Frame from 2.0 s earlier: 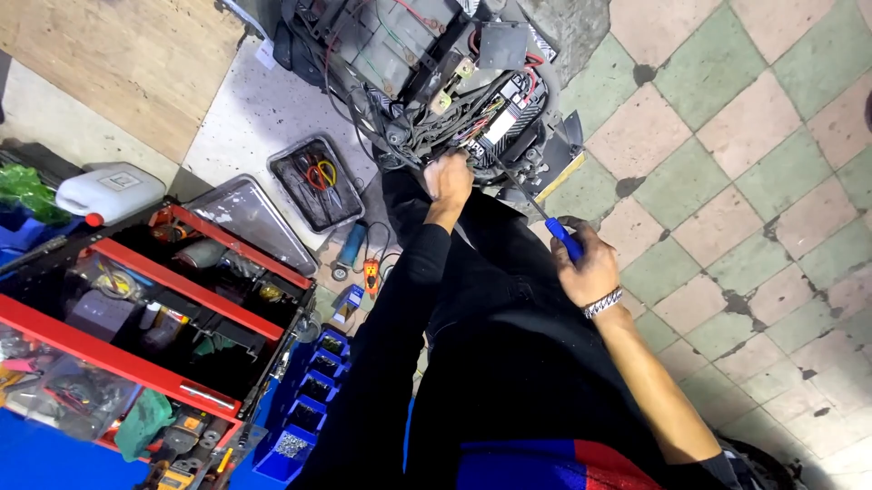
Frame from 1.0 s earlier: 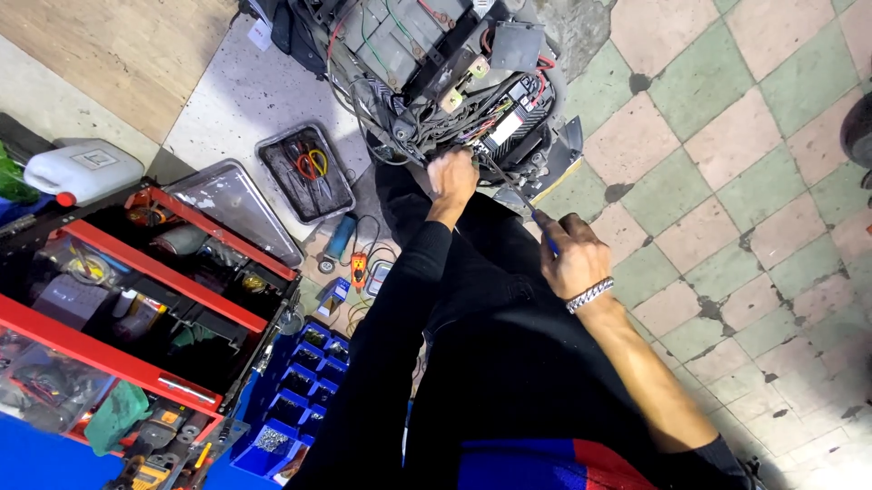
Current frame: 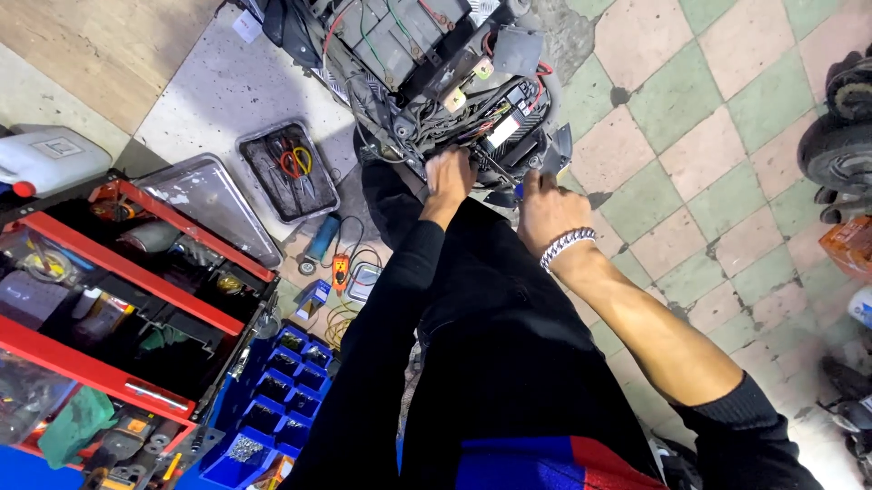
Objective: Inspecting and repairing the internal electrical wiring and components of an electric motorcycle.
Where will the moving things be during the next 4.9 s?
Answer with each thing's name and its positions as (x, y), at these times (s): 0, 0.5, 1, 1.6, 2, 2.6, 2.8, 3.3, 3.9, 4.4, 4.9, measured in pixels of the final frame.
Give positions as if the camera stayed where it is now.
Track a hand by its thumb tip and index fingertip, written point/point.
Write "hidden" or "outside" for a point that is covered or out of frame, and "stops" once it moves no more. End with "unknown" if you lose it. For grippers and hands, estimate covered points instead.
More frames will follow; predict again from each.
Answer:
left hand: (473, 162)/(465, 160) (505, 166)/(516, 173) (499, 159)/(511, 159) (498, 163)/(510, 162) (499, 157)/(513, 161) (479, 164)/(478, 163) (466, 161)/(471, 167) (469, 150)/(470, 167) (474, 156)/(450, 166) (474, 151)/(468, 155) (476, 153)/(476, 158)
right hand: (528, 202)/(536, 171) (526, 201)/(534, 194) (517, 202)/(542, 160) (518, 204)/(530, 175) (524, 204)/(540, 183) (521, 199)/(537, 177) (523, 211)/(523, 187) (530, 199)/(544, 190) (529, 193)/(530, 172) (524, 192)/(543, 189) (534, 201)/(551, 193)

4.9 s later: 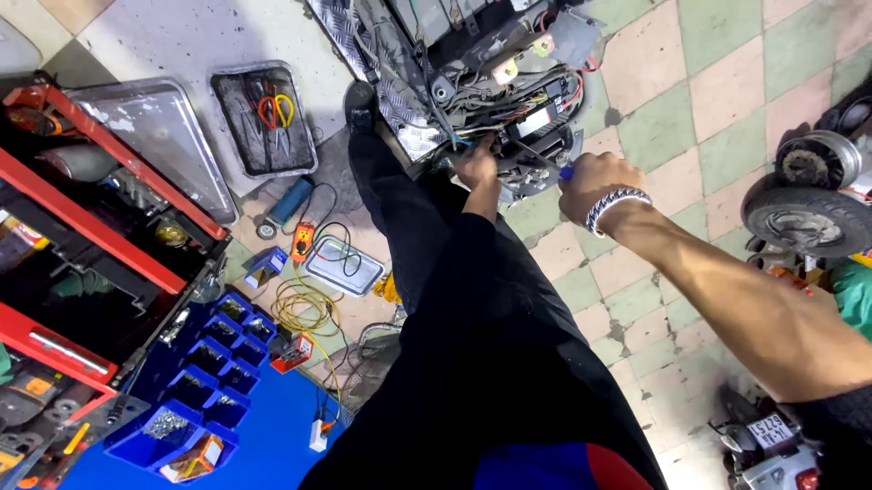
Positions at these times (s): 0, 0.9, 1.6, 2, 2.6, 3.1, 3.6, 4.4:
blue-handled long screwdriver: (559, 170) (557, 175) (549, 161) (551, 172) (548, 164) (554, 160) (551, 168) (544, 161)
left hand: (490, 136)/(488, 141) (506, 144)/(516, 141) (518, 135)/(527, 134) (521, 135)/(526, 135) (522, 131)/(527, 141) (521, 133)/(531, 140) (502, 134)/(491, 134) (495, 130)/(483, 139)
right hand: (566, 192)/(581, 187) (563, 189)/(584, 190) (580, 194)/(557, 152) (555, 193)/(581, 144) (557, 197)/(561, 165) (577, 189)/(590, 165) (558, 169)/(575, 186) (564, 182)/(559, 172)

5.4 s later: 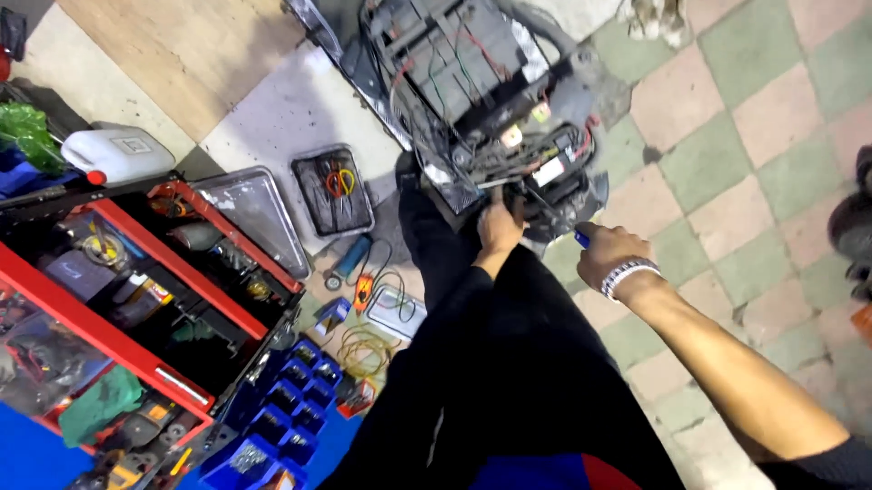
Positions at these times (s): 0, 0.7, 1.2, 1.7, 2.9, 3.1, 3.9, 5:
blue-handled long screwdriver: (570, 229) (578, 292) (578, 289) (573, 287) (586, 274) (583, 273) (576, 265) (583, 265)
left hand: (517, 202)/(499, 195) (512, 208)/(516, 214) (518, 202)/(525, 207) (515, 210)/(527, 210) (511, 206)/(514, 199) (520, 197)/(513, 194) (512, 194)/(504, 193) (516, 195)/(514, 194)
right hand: (587, 254)/(584, 231) (588, 325)/(592, 306) (586, 321)/(590, 303) (578, 316)/(583, 298) (591, 310)/(596, 294) (590, 310)/(593, 293) (583, 298)/(590, 282) (592, 299)/(598, 291)

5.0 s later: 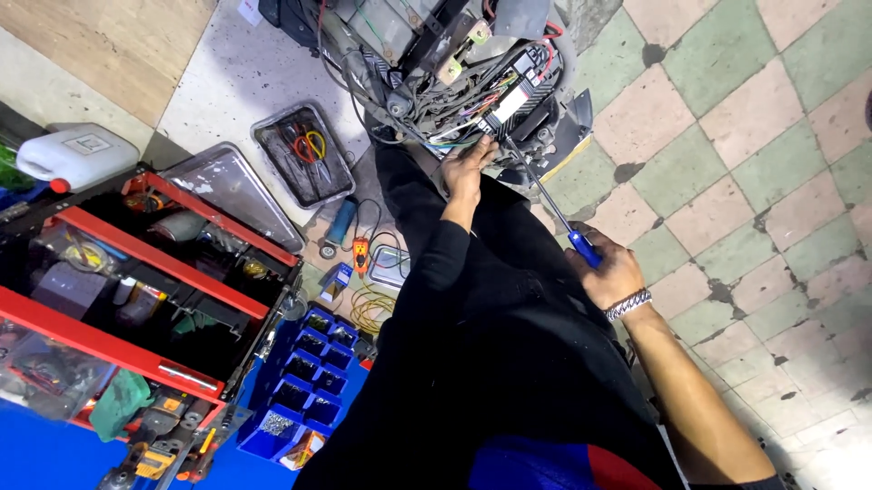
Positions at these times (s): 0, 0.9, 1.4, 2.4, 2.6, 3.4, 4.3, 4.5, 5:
blue-handled long screwdriver: (557, 215) (539, 195) (515, 165) (497, 176) (508, 174) (504, 179) (519, 177) (523, 169) (523, 157)
left hand: (484, 139)/(483, 139) (482, 132)/(482, 137) (492, 145)/(502, 151) (504, 139)/(511, 144) (503, 145)/(513, 144) (508, 135)/(513, 141) (506, 134)/(510, 148) (479, 133)/(486, 142) (479, 134)/(481, 145)
right hand: (569, 253)/(577, 242) (550, 226)/(554, 199) (533, 187)/(542, 180) (523, 213)/(521, 182) (523, 205)/(548, 185) (515, 220)/(522, 178) (524, 203)/(540, 173) (531, 186)/(553, 164) (545, 176)/(549, 158)

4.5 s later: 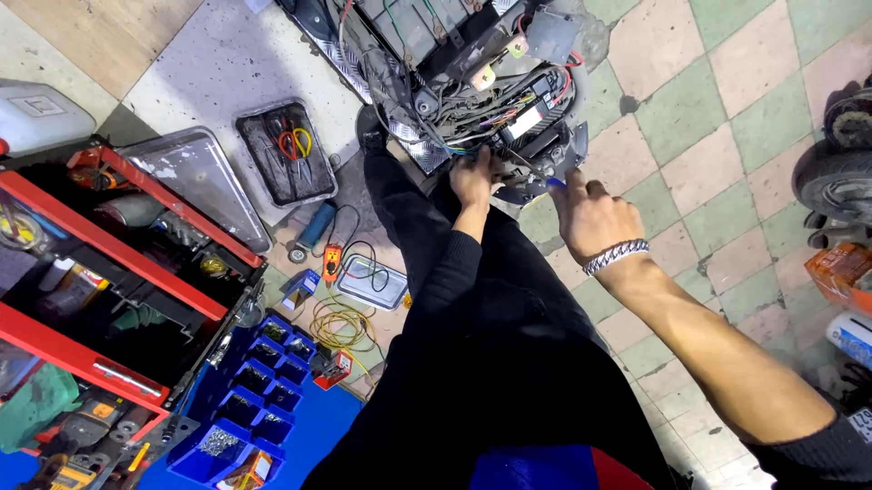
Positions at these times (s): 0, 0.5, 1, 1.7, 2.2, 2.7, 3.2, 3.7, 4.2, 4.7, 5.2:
blue-handled long screwdriver: (548, 178) (546, 168) (534, 171) (532, 175) (536, 174) (533, 233) (497, 151) (472, 172) (453, 180) (430, 219) (407, 207)
thick black cable with colored wire ends: (426, 129) (426, 129) (426, 129) (426, 129) (426, 129) (398, 133) (389, 114) (383, 60) (379, 72) (372, 112) (372, 112)
left hand: (490, 146)/(494, 155) (488, 147)/(488, 158) (490, 147)/(489, 154) (478, 154)/(486, 155) (483, 161)/(492, 163) (436, 166)/(433, 169) (381, 92)/(376, 71) (386, 101)/(396, 85) (360, 89)/(383, 76) (304, 116)/(312, 116) (331, 140)/(335, 135)
right hand: (556, 194)/(575, 177) (566, 188)/(570, 171) (556, 199)/(556, 171) (556, 201)/(549, 181) (547, 197)/(548, 193) (538, 263)/(550, 250) (497, 189)/(497, 184) (454, 183)/(449, 177) (436, 176)/(430, 178) (427, 204)/(422, 202) (407, 218)/(404, 213)

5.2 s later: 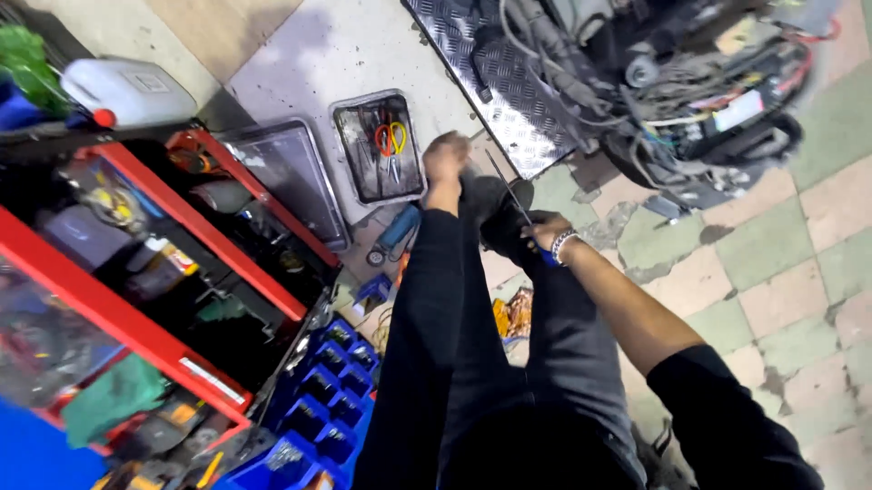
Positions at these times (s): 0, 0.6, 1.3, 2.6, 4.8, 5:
blue-handled long screwdriver: (525, 215) (526, 179) (527, 146) (527, 146) hidden hidden
thick black cable with colored wire ends: (599, 120) (599, 120) (544, 131) (627, 129) (567, 98) (568, 96)
left hand: (453, 131)/(456, 126) (554, 57)/(544, 37) (550, 25)/(544, 14) (626, 76)/(614, 60) (577, 39)/(588, 22) (579, 38)/(585, 18)
right hand: (525, 227)/(519, 222) (521, 148)/(520, 139) (540, 112)/(543, 92) (558, 15)/(559, 7) (506, 63)/(534, 22) (503, 65)/(557, 27)

